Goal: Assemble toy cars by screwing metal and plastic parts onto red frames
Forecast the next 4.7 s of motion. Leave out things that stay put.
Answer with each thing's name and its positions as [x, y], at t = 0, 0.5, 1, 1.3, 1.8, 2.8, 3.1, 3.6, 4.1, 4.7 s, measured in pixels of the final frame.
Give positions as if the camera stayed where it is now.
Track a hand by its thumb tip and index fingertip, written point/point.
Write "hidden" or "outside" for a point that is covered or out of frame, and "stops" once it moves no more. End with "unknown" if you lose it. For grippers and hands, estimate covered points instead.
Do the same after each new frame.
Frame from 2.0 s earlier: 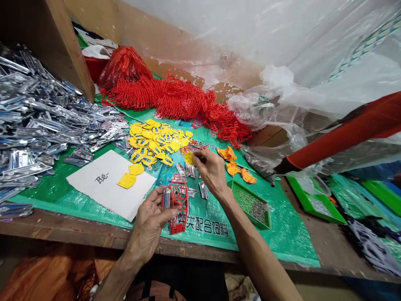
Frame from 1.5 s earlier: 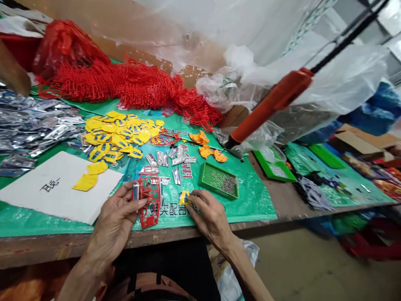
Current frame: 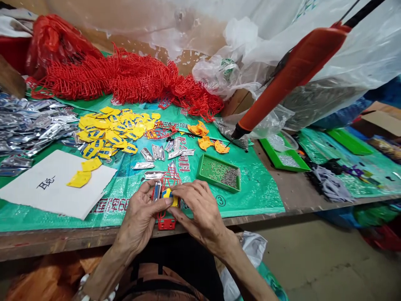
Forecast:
red toy car frame with silver side panels: [166, 203] [169, 202] [176, 199] [183, 203] [187, 206] [191, 209] [191, 209] stops
yellow plastic car roof piece with blue markings: [169, 197] [171, 197] [178, 194] [184, 197] [191, 201] [192, 202] [193, 202] [199, 202] [193, 204] [191, 204]
left hand: [173, 198]/[161, 181] [174, 196]/[162, 182] [182, 194]/[167, 180] [189, 197]/[177, 181] [195, 203]/[181, 181] [196, 202]/[185, 185] [196, 197]/[187, 185] [191, 188]/[188, 186] [191, 190]/[188, 187] [197, 208]/[185, 188]
right hand: [173, 208]/[170, 196] [173, 207]/[172, 194] [182, 200]/[187, 180] [187, 201]/[190, 182] [190, 212]/[193, 196] [191, 210]/[192, 192] [193, 211]/[195, 192] [200, 210]/[203, 193] [191, 213]/[191, 197] [190, 216]/[190, 198]

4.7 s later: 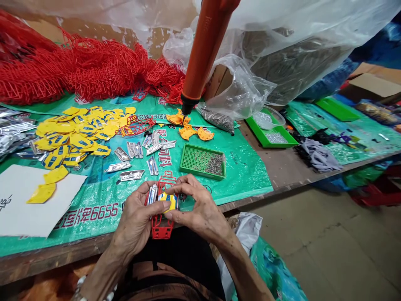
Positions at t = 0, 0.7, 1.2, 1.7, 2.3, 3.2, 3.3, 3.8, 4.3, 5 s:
red toy car frame with silver side panels: [163, 208] [164, 202] [174, 201] [180, 195] stops
yellow plastic car roof piece with blue markings: [167, 201] [166, 195] [176, 194] [182, 190] stops
orange electric screwdriver: [207, 42] [237, 24] [297, 16] [281, 55] [265, 72] [256, 77] [256, 75] [278, 58] [268, 67] [254, 83]
left hand: [172, 204]/[161, 185] [170, 194]/[159, 179] [181, 193]/[168, 179] [188, 187]/[171, 175] [188, 185]/[177, 176] [189, 187]/[174, 176] [189, 185]/[175, 175] [187, 184]/[176, 175] [187, 185]/[178, 175] [186, 186]/[178, 179]
right hand: [167, 214]/[165, 195] [203, 73]/[230, 41] [224, 92]/[245, 73] [218, 103]/[234, 99] [209, 114]/[223, 114] [205, 115]/[221, 114] [205, 117]/[220, 115] [213, 100]/[228, 106] [198, 117]/[213, 90] [188, 130]/[209, 108]

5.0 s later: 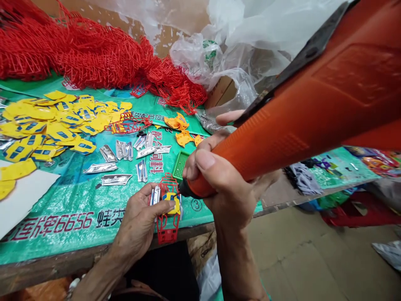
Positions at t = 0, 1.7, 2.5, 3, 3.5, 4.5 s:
orange electric screwdriver: [313, 109] [272, 89] [336, 134] hidden [316, 136] [282, 102]
right hand: [196, 148]/[222, 123] [199, 133]/[215, 132] [222, 163]/[263, 117] [215, 170]/[238, 165] [226, 154]/[245, 122] [206, 135]/[220, 133]

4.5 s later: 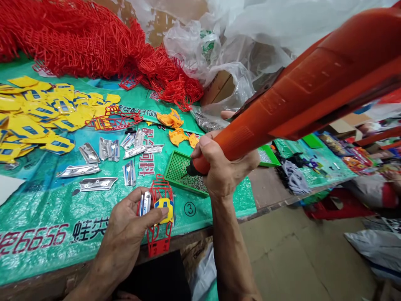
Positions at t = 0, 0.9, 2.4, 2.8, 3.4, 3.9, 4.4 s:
red toy car frame with silver side panels: [159, 217] [157, 222] [157, 220] [156, 220] [89, 233] [55, 243] [61, 240]
yellow plastic car roof piece with blue markings: [164, 211] [161, 213] [160, 212] [159, 212] [96, 227] [63, 237] [68, 233]
orange plastic car hood piece: [178, 136] [178, 136] [178, 136] [178, 136] [178, 136] [178, 136] [168, 131]
left hand: [168, 204]/[157, 195] [164, 208]/[157, 201] [164, 207]/[155, 206] [162, 207]/[155, 204] [96, 221]/[99, 200] [61, 218]/[73, 208] [59, 215]/[73, 195]

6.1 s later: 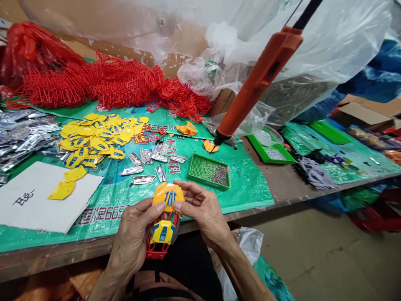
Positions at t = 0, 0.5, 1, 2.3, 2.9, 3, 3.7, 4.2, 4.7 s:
red toy car frame with silver side panels: [162, 233] [174, 254] [187, 226] [207, 298] [205, 296] [203, 293] [205, 292] [204, 292] [187, 277]
yellow plastic car roof piece with blue markings: [163, 232] [173, 256] hidden [204, 282] [203, 280] [201, 278] [202, 277] [200, 278] hidden
orange plastic car hood piece: [168, 196] [183, 220] [188, 207] [195, 246] [194, 241] [194, 240] [193, 238] [191, 238] [186, 231]
left hand: [165, 202]/[167, 202] [179, 221]/[179, 217] [195, 225]/[178, 199] [192, 243]/[190, 228] [192, 230]/[191, 218] [192, 228]/[190, 216] [198, 238]/[197, 230] [195, 234]/[192, 224] [188, 227]/[188, 215]
right hand: [174, 205]/[174, 184] [190, 225]/[191, 217] [200, 232]/[190, 209] [207, 273]/[197, 240] [204, 267]/[202, 230] [203, 265]/[202, 229] [203, 266]/[198, 236] [210, 268]/[206, 238] [199, 263]/[187, 241]

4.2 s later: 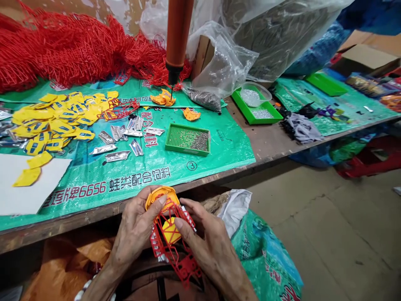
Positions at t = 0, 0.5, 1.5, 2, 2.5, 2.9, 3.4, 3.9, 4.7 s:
red toy car frame with silver side panels: [174, 240] [156, 231] [169, 220] [170, 216] [169, 210] [168, 211] [166, 215] [168, 211] [176, 218]
yellow plastic car roof piece with blue markings: [171, 230] hidden hidden hidden hidden hidden hidden [168, 211] hidden
orange plastic car hood piece: [162, 200] [156, 194] [160, 192] [160, 191] [157, 190] [155, 190] [157, 192] [157, 192] [173, 209]
left hand: [165, 196]/[168, 189] [158, 190]/[162, 182] [152, 203]/[148, 217] [153, 186]/[166, 181] [152, 181]/[169, 181] [150, 179]/[168, 184] [147, 186]/[162, 181] [144, 193]/[153, 184] [166, 209]/[161, 195]
right hand: [181, 221]/[180, 198] [167, 219]/[157, 202] [158, 219]/[156, 198] [160, 216]/[157, 207] [161, 210]/[155, 202] [159, 211]/[153, 201] [158, 217]/[154, 205] [161, 214]/[153, 197] [174, 218]/[166, 214]

